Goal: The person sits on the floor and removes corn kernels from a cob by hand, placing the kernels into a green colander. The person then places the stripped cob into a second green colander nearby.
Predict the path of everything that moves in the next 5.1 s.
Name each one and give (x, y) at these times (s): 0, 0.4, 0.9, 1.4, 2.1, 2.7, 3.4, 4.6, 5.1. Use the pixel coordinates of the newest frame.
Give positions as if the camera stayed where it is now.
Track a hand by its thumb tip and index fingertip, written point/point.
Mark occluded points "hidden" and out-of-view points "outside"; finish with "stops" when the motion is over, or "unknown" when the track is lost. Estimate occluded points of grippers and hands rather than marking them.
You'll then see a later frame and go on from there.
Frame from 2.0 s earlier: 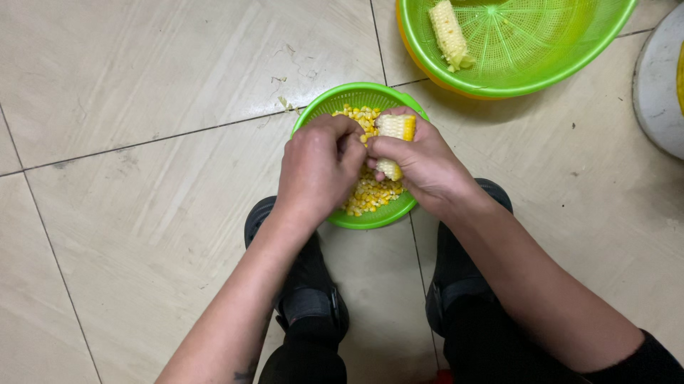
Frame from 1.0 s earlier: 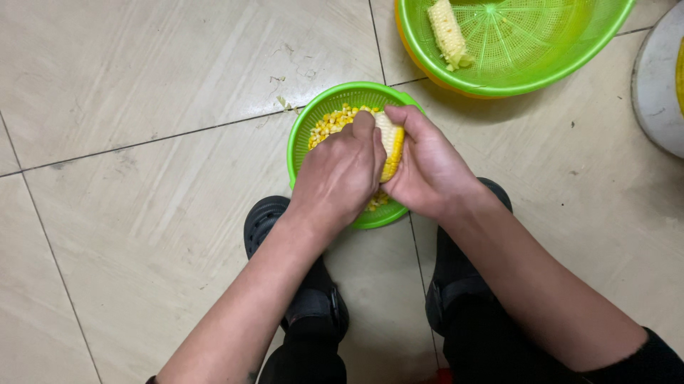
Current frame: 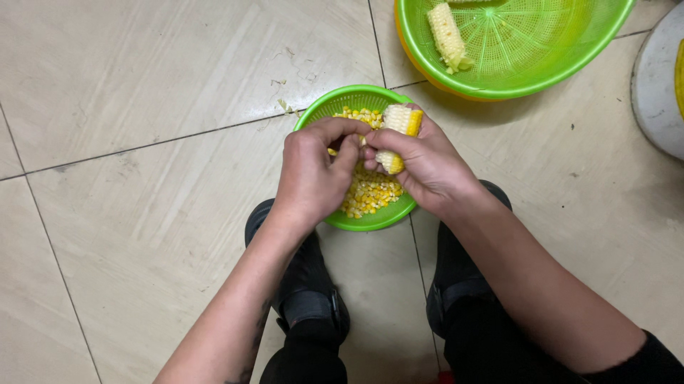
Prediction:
left hand: (353, 139)/(368, 130) (342, 143)/(354, 132) (374, 135)/(367, 153) (389, 146)/(369, 153) (362, 130)/(369, 133) (348, 140)/(356, 130) (374, 148)/(368, 156) (379, 168)/(375, 156) (375, 163)/(374, 156)
right hand: (359, 138)/(371, 121) (376, 126)/(366, 118) (385, 102)/(362, 115) (391, 89)/(352, 109) (368, 127)/(362, 128) (363, 131)/(365, 131) (383, 101)/(359, 128) (393, 89)/(357, 113) (398, 88)/(358, 109)

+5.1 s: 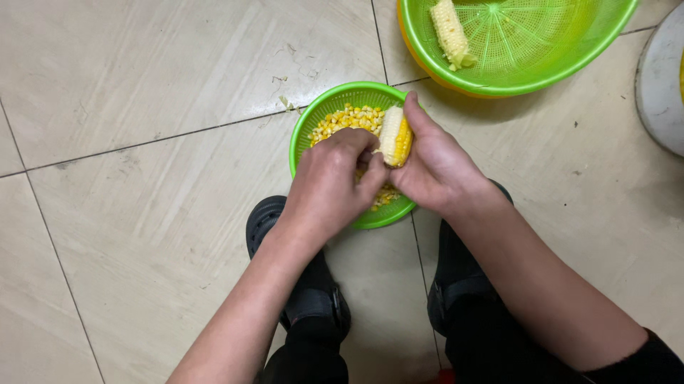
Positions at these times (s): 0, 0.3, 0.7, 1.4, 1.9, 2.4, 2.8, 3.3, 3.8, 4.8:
partly shelled yellow corn cob piece: (395, 137) (390, 143) (376, 149) (388, 149) (399, 140) (402, 141) (399, 143) (392, 146) (384, 145) (398, 144)
left hand: (377, 161)/(377, 154) (350, 155)/(354, 145) (383, 120)/(361, 140) (367, 128)/(364, 138) (359, 134)/(373, 130) (365, 143)/(373, 132) (360, 141)/(367, 134) (357, 143)/(361, 130) (392, 133)/(369, 144) (365, 142)/(373, 126)
right hand: (401, 86)/(361, 107) (408, 104)/(382, 117) (386, 113)/(372, 119) (380, 105)/(363, 125) (366, 133)/(373, 122) (370, 127)/(376, 122) (367, 130)/(372, 123) (387, 102)/(374, 125) (385, 104)/(358, 117) (368, 134)/(376, 120)

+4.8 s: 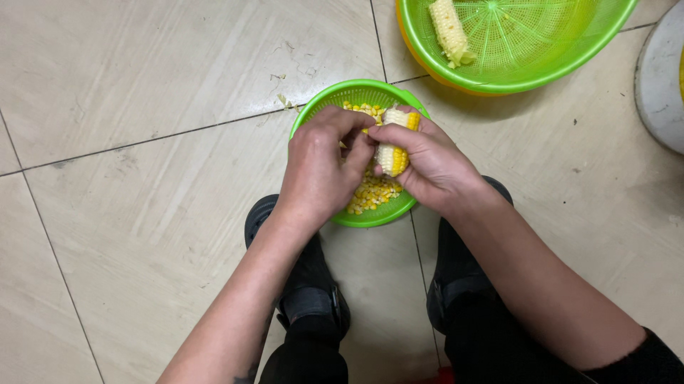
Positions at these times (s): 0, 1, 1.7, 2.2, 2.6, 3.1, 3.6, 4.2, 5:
left hand: (363, 140)/(371, 124) (399, 140)/(367, 151) (365, 135)/(354, 140) (364, 143)/(372, 133) (359, 144)/(365, 134) (364, 146)/(371, 140) (354, 140)/(357, 131) (392, 140)/(375, 153) (351, 139)/(363, 130)
right hand: (366, 132)/(375, 118) (385, 100)/(358, 113) (365, 122)/(361, 124) (365, 140)/(374, 126) (365, 141)/(373, 125) (368, 143)/(374, 131) (379, 112)/(376, 128) (379, 96)/(350, 119) (379, 110)/(372, 126)

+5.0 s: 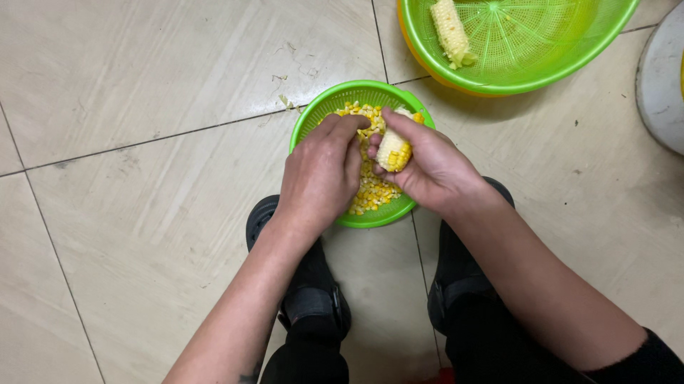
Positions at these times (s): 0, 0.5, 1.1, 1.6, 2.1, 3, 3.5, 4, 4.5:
left hand: (353, 140)/(365, 131) (399, 146)/(381, 156) (369, 137)/(372, 143) (355, 143)/(365, 132) (380, 157)/(376, 157) (378, 154)/(372, 153) (370, 154)/(369, 153) (380, 152)/(385, 146) (375, 151)/(374, 148)
right hand: (381, 112)/(373, 128) (380, 100)/(356, 123) (375, 116)/(367, 126) (381, 114)/(377, 122) (376, 98)/(372, 105) (394, 84)/(368, 99) (398, 87)/(367, 99) (405, 84)/(365, 97) (396, 79)/(358, 95)

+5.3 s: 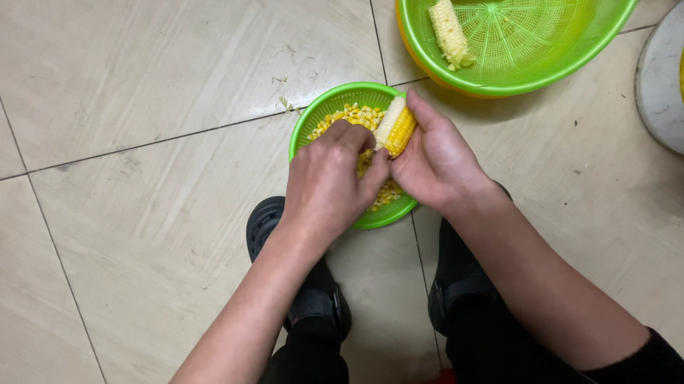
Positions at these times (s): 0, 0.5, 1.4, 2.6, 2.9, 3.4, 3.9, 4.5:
partly shelled yellow corn cob piece: (395, 127) (397, 127) (394, 136) (392, 148) (446, 116) outside outside (372, 189)
left hand: (376, 153)/(370, 148) (375, 146)/(373, 143) (364, 138)/(366, 143) (356, 154)/(350, 156) (333, 150)/(339, 128) (264, 244)/(270, 228) (191, 285)/(201, 266) (335, 176)/(349, 187)
right hand: (403, 84)/(368, 92) (400, 80)/(362, 94) (405, 91)/(375, 111) (362, 162)/(367, 131) (408, 120)/(428, 88) (624, 82)/outside (643, 66)/outside (390, 149)/(356, 165)

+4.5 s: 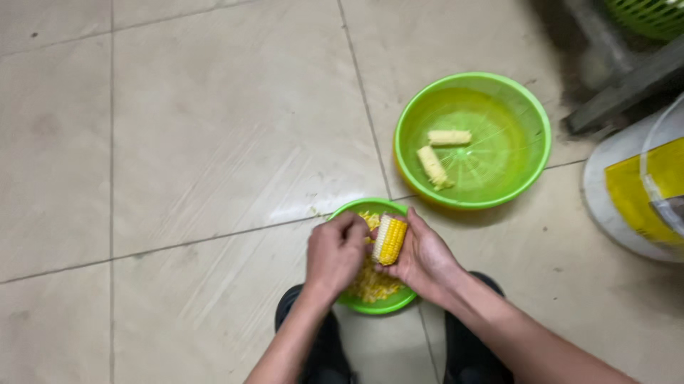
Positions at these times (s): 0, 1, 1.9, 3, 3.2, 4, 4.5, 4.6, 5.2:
partly shelled yellow corn cob piece: (389, 240) (406, 224) (415, 215) (418, 215) (417, 213) (400, 215) (403, 215) (408, 214) (417, 208)
left hand: (360, 227)/(371, 237) (392, 201)/(390, 209) (383, 213)/(391, 206) (392, 220)/(395, 209) (392, 213)/(397, 206) (411, 211)/(387, 217) (391, 201)/(383, 211) (384, 197)/(381, 207) (382, 212)/(388, 201)
right hand: (404, 207)/(376, 219) (408, 190)/(392, 198) (389, 210)/(398, 195) (391, 207)/(397, 197) (392, 204)/(396, 196) (398, 172)/(375, 194) (401, 175)/(378, 195) (392, 190)/(385, 197) (386, 202)/(393, 195)

